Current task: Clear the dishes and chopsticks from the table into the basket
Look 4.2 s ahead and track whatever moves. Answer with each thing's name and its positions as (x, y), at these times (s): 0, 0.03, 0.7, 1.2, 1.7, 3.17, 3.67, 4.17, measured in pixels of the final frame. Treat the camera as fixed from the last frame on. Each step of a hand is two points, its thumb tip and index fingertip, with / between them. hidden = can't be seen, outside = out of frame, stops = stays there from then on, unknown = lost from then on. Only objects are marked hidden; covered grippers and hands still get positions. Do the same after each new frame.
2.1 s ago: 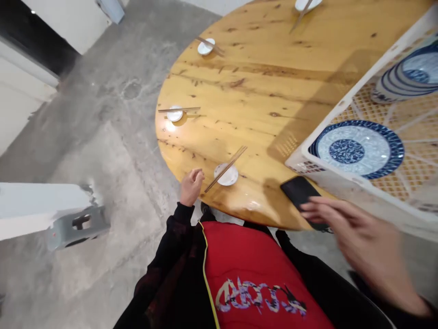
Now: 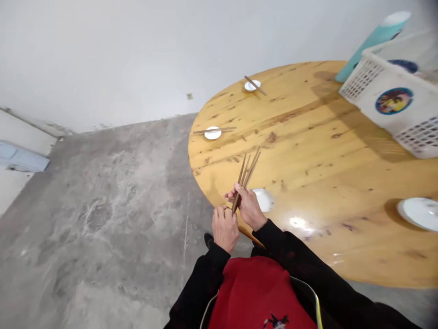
wooden chopsticks: (244, 180) (239, 182) (197, 164) (210, 141) (211, 121) (199, 103) (221, 92) (243, 82)
left hand: (233, 214)/(234, 213) (227, 213)/(228, 211) (185, 172)/(194, 179) (199, 135)/(199, 132) (196, 143)/(195, 147) (202, 80)/(208, 87) (242, 70)/(248, 70) unknown
right hand: (234, 182)/(235, 192) (228, 182)/(229, 191) (190, 164)/(194, 174) (203, 139)/(203, 147) (205, 120)/(205, 131) (197, 104)/(196, 113) (218, 92)/(214, 100) (245, 82)/(241, 88)

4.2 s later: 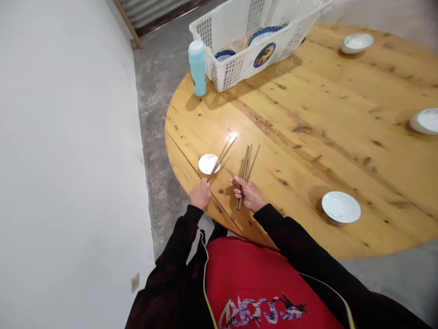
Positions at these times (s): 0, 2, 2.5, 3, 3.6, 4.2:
wooden chopsticks: (244, 176) (274, 192) (304, 234) (356, 260) outside outside
small white dish: (209, 164) (209, 164) (208, 162) (292, 188) (354, 203) (361, 204)
right hand: (231, 175)/(232, 181) (249, 180)/(247, 187) (272, 221)/(270, 238) (322, 241)/(314, 257) outside outside

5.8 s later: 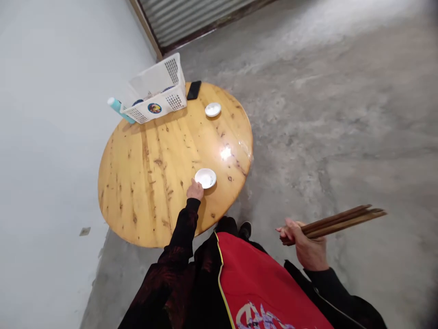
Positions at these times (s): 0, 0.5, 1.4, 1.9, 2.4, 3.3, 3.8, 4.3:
wooden chopsticks: (333, 225) (284, 164) (293, 91) (296, 43) (265, 49) (211, 62) (203, 70) (198, 73)
small white dish: hidden (206, 179) (211, 112) (211, 115) (212, 116) (219, 114) (219, 116) (218, 111)
right hand: (285, 217)/(292, 239) (263, 170)/(273, 187) (274, 107)/(290, 116) (281, 65)/(296, 68) (258, 64)/(272, 66) (215, 75)/(226, 72) (206, 73)/(217, 73) (201, 75)/(209, 73)

